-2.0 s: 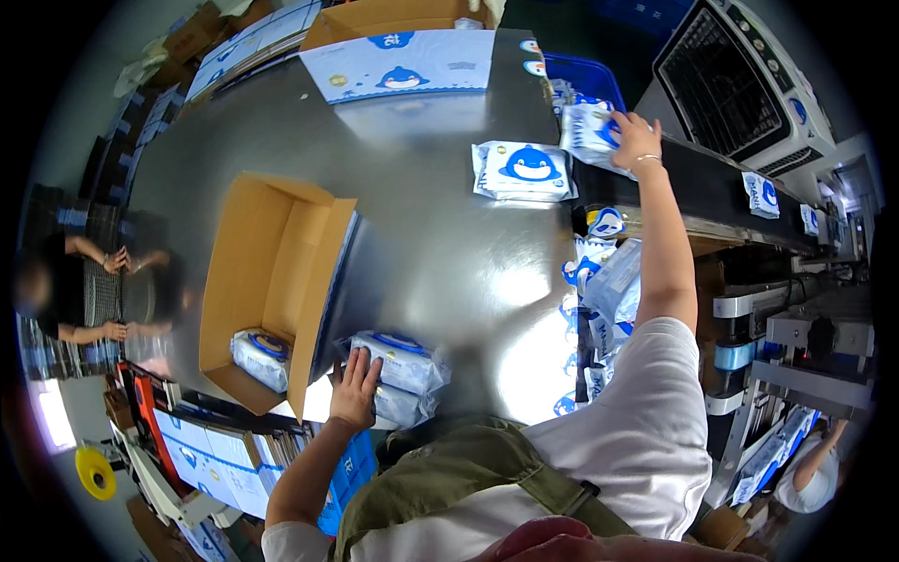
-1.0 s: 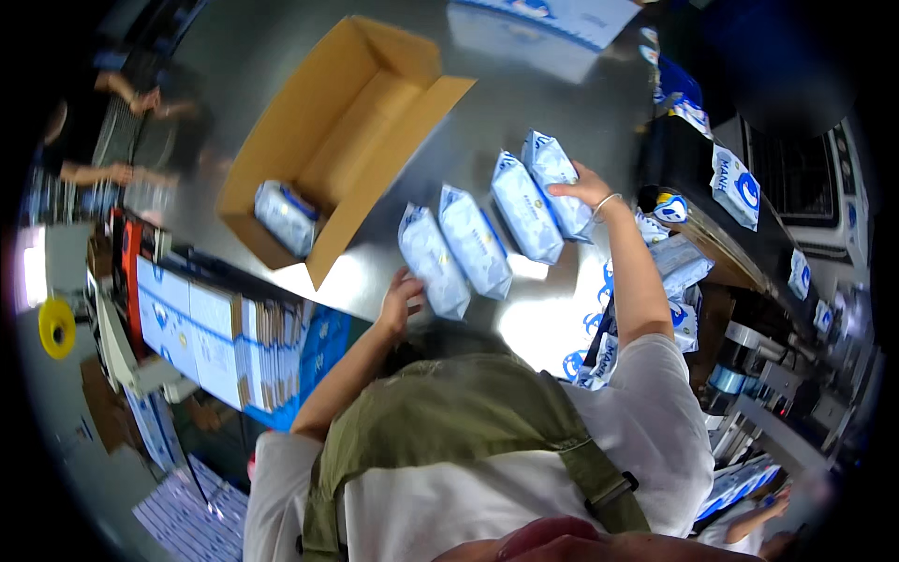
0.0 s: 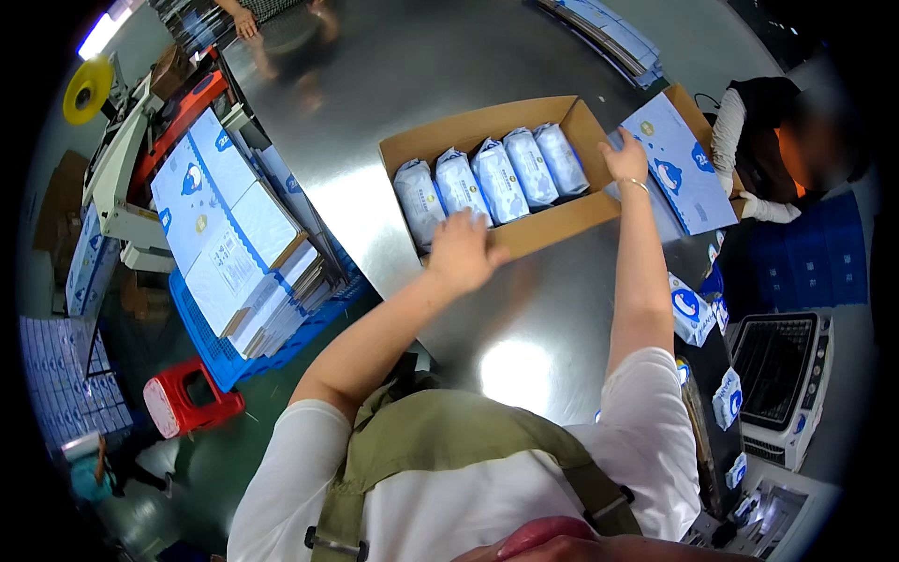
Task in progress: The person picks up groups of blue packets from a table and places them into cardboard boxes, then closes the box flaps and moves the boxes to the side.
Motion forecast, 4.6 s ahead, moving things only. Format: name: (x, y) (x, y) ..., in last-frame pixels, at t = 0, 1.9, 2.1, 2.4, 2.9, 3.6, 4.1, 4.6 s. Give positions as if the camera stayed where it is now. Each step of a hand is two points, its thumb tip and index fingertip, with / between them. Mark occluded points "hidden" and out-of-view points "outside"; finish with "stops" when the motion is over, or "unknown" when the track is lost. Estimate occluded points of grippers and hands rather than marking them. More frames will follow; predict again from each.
blue printed cardboard box: (499, 180) (253, 34) (253, 34) (253, 34) (253, 34) (253, 34) (253, 34) hidden
blue printed cardboard box: (222, 225) (389, 174) (480, 237) (518, 292) (515, 282) (561, 277) (526, 250) (528, 217)
left hand: (489, 254)/(477, 218) (336, 288)/(329, 257) (355, 199)/(360, 116) (379, 293)/(428, 231) (380, 222)/(380, 215) (519, 347)/(539, 325) (436, 184)/(437, 175) (430, 174)/(429, 163)
right hand: (602, 146)/(615, 140) (542, 159)/(546, 175) (507, 315)/(520, 322) (527, 330)/(536, 333) (520, 363)/(557, 315) (562, 311)/(587, 309) (519, 314)/(536, 300) (518, 285)/(539, 248)

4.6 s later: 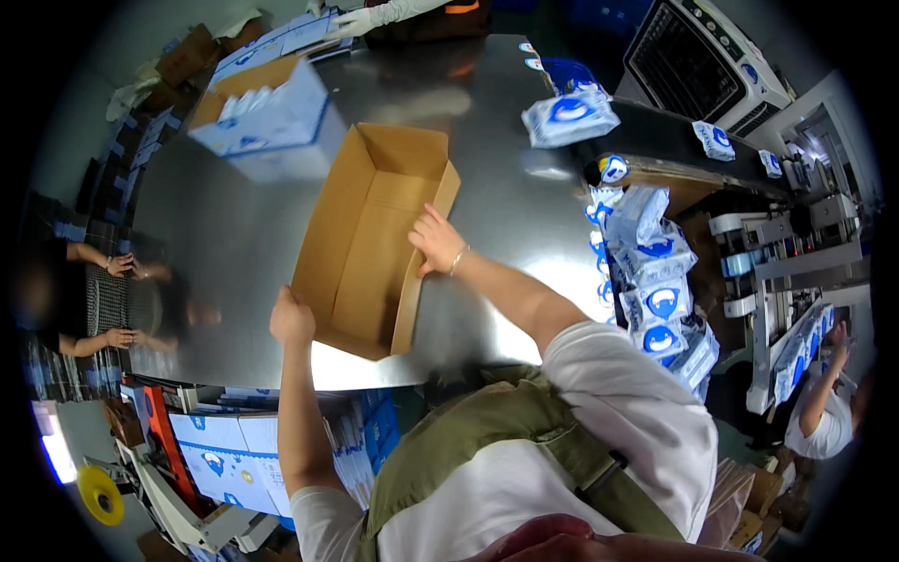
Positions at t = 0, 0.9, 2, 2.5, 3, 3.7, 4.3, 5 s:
blue printed cardboard box: (374, 239) (379, 251) (314, 259) (309, 270) stops
blue wipes packet: (570, 117) (525, 212) (289, 334) stops
blue wipes packet: (714, 139) (714, 139) (714, 139) (714, 139) (501, 243) (455, 303) (455, 314) (455, 314)
blue wipes packet: hidden (723, 141) (723, 141) (564, 113) (505, 199) (452, 258) (446, 282) (446, 282)
blue wipes packet: hidden hidden hidden (740, 132) (740, 132) (740, 132) (740, 132) (550, 108)
left hand: (295, 299)/(289, 292) (290, 302)/(285, 299) (260, 283)/(245, 274) (448, 345)/(424, 310) (440, 343)/(422, 314) (459, 332)/(444, 282) (439, 341)/(443, 288) (437, 331)/(450, 287)
right hand: (431, 277)/(412, 240) (532, 243)/(540, 203) (526, 292)/(528, 260) (586, 124)/(568, 92) (540, 227)/(518, 202) (461, 280)/(462, 230) (498, 238)/(490, 203) (546, 128)/(528, 106)

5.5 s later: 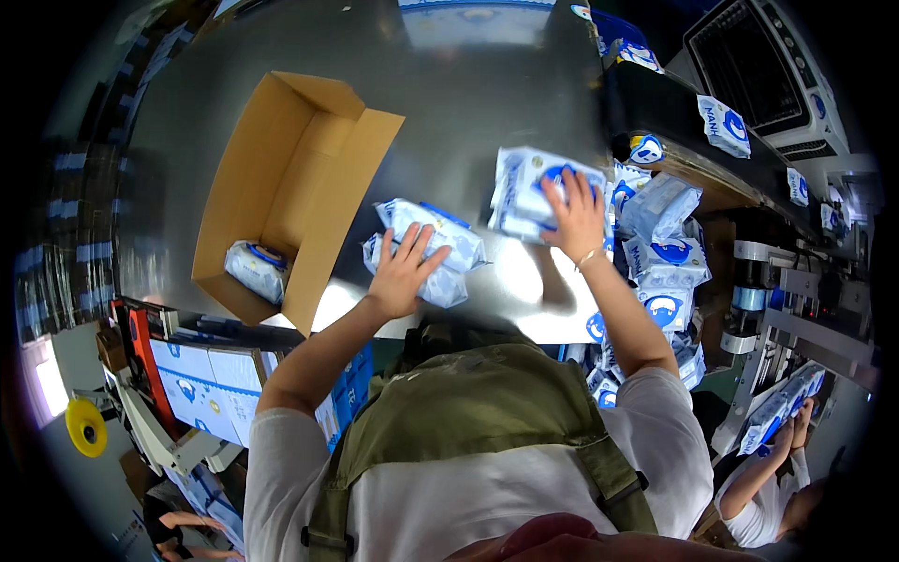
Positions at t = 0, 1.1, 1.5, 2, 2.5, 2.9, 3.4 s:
blue printed cardboard box: (291, 201) (291, 201) (300, 188) (288, 251) (222, 276) (118, 262) (118, 262)
blue printed cardboard box: (208, 393) (208, 393) (208, 393) (208, 393) (208, 393) (218, 399) (176, 373)
blue wipes packet: (257, 270) (257, 270) (257, 270) (231, 254) (193, 249) hidden hidden
blue wipes packet: (421, 278) (244, 212) (269, 233) (272, 242) (224, 247) hidden hidden
blue wipes packet: (433, 233) (299, 152) (277, 198) (300, 244) (250, 253) hidden hidden
blue wipes packet: (531, 225) (326, 102) (285, 168) (324, 253) (272, 265) hidden hidden
blue wipes packet: (548, 190) outside (334, 108) (404, 214) (343, 235) hidden hidden
left hand: (420, 296)/(446, 251) (250, 259)/(212, 232) (336, 245)/(298, 234) (289, 279)/(289, 267) (345, 305)/(344, 300) (232, 401)/(230, 416) (228, 419)/(207, 426)
right hand: (548, 227)/(545, 177) (514, 52)/(488, 31) (334, 64)/(344, 48) (370, 204)/(371, 201) (358, 280)/(353, 272) (207, 267)/(222, 263) (199, 248)/(205, 250)

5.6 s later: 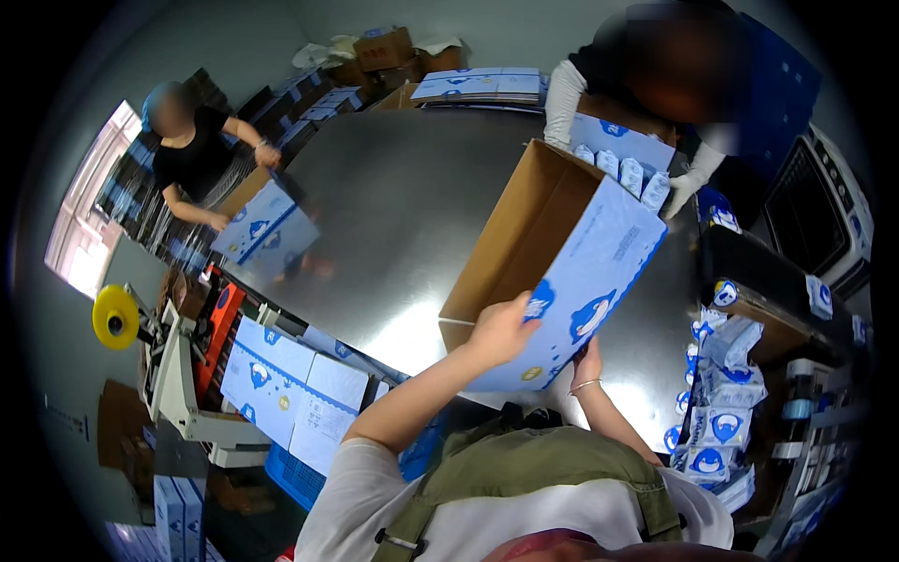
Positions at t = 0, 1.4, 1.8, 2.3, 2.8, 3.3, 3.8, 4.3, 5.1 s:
blue printed cardboard box: (555, 267) (486, 285) (515, 294) (523, 290) (508, 286) (462, 258) (464, 257) (467, 272) (475, 277)
blue wipes packet: hidden (713, 237) (667, 272) (597, 254) (420, 314) stops
blue wipes packet: hidden (695, 241) (695, 241) (695, 241) (695, 241) (695, 241) (695, 241) (638, 332) (564, 397)
blue wipes packet: hidden hidden (835, 297) (835, 297) (835, 297) (835, 297) (721, 224) (652, 307) (561, 354)
left hand: (543, 323)/(540, 302) (407, 306)/(405, 290) (432, 315)/(426, 310) (449, 305)/(448, 297) (418, 294)/(410, 293) (562, 374)/(554, 336) (490, 331)/(481, 292) (453, 346)/(457, 325) (533, 388)/(555, 349)
right hand: (597, 331)/(590, 324) (654, 275)/(659, 250) (669, 292)/(674, 262) (613, 296)/(600, 268) (548, 372)/(550, 341) (690, 317)/(704, 289) (727, 241)/(721, 214) (651, 346)/(648, 312) (557, 371)/(561, 333)

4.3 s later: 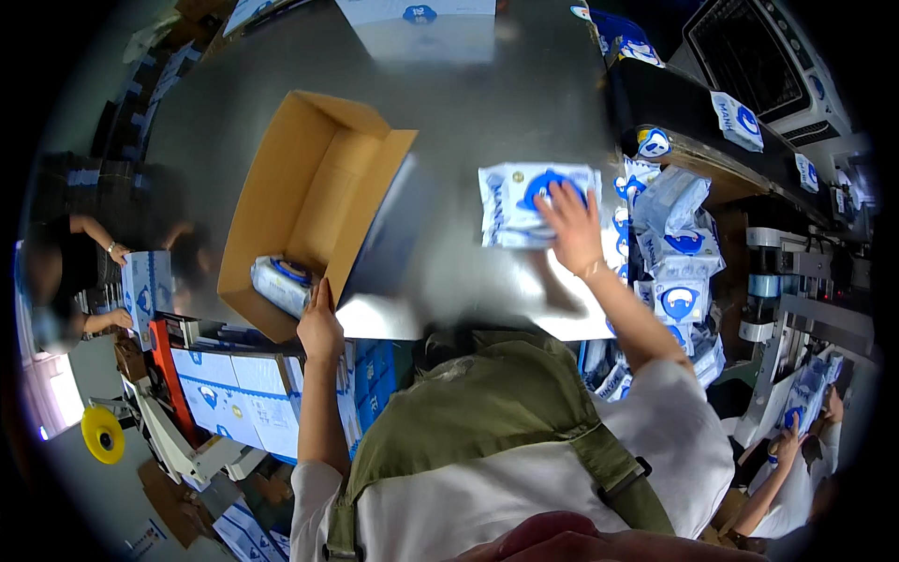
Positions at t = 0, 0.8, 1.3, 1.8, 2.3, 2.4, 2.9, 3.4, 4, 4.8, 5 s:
blue printed cardboard box: (312, 214) (320, 217) (320, 217) (320, 217) (320, 217) (320, 217) (320, 217) (320, 217) (337, 202) (266, 220) (197, 209)
blue wipes packet: (284, 284) (284, 284) (284, 284) (284, 284) (284, 284) (284, 284) (284, 284) (284, 284) (284, 284) (186, 266) (140, 278)
blue wipes packet: (527, 232) (461, 322) (461, 317) (461, 317) (461, 317) (457, 317) (447, 282) (370, 236) (296, 248) (206, 260) (150, 269)
blue wipes packet: (538, 197) (440, 274) (453, 269) (453, 269) (453, 269) (455, 268) (471, 242) (435, 187) (307, 217) (230, 253) (161, 258)
blue wipes packet: (736, 121) (736, 121) (736, 121) (736, 121) (557, 173) (547, 204) (503, 200) (464, 159) (318, 185) (255, 246) (173, 246)
blue wipes packet: (806, 171) (806, 171) (806, 171) (662, 70) (563, 142) (552, 175) (532, 171) (561, 66) (373, 127) (299, 229) (201, 210)
left hand: (327, 303)/(322, 278) (430, 311)/(436, 265) (417, 311)/(426, 274) (418, 312)/(425, 278) (419, 306)/(437, 271) (421, 300)/(441, 267) (440, 281)/(433, 281) (363, 293)/(312, 246) (368, 284)/(337, 257) (241, 356)/(219, 344) (271, 422)/(265, 437)
right hand: (556, 230)/(539, 194) (447, 287)/(444, 235) (701, 136)/(721, 121) (669, 93)/(660, 62) (572, 169)/(551, 133) (566, 205)/(544, 170) (532, 179)/(532, 154) (610, 128)/(586, 101) (384, 97)/(398, 89) (322, 236)/(320, 216) (224, 241)/(232, 241)

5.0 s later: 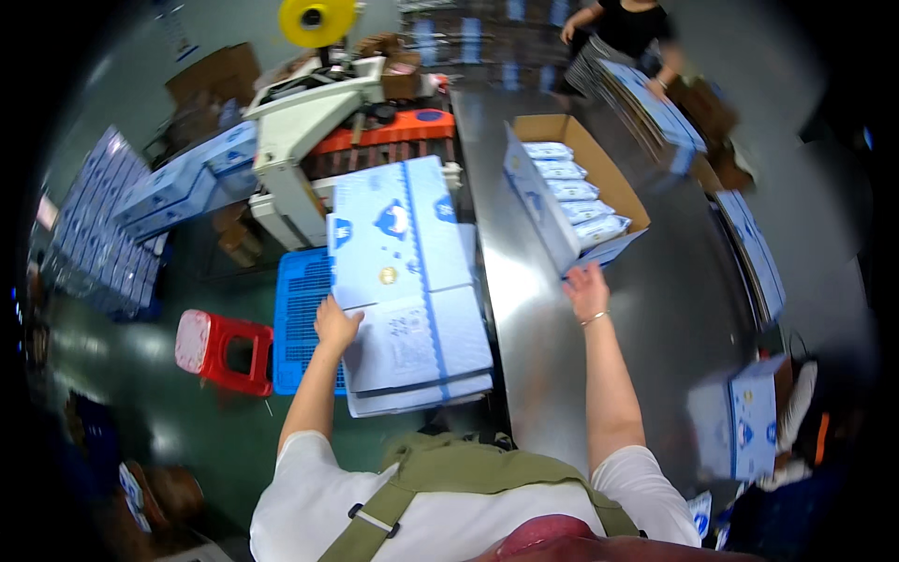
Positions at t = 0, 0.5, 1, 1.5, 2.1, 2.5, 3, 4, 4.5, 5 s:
blue printed cardboard box: (573, 194) (547, 129) stops
blue printed cardboard box: (407, 274) (435, 257) (631, 433) (640, 454) (667, 464) (624, 471) (607, 418) (594, 374) (625, 426) (629, 443)
blue wipes packet: hidden hidden hidden outside outside outside outside outside (601, 561) (595, 437)
left hand: (363, 318)/(335, 301) (423, 358)/(387, 330) (562, 387)/(589, 319) (611, 407)/(642, 358) (590, 435)/(592, 410) (594, 478)/(622, 468) (557, 335)/(549, 317) (559, 330)/(546, 308) (589, 364)/(578, 350) (592, 378)/(583, 370)
right hand: (583, 272)/(572, 269) (583, 293)/(569, 279) (609, 491)/(614, 497) (703, 487)/(713, 484) (620, 533)/(660, 527) (639, 483)/(646, 490) (600, 473)/(606, 459) outside outside/(610, 554) (587, 440)/(572, 436)

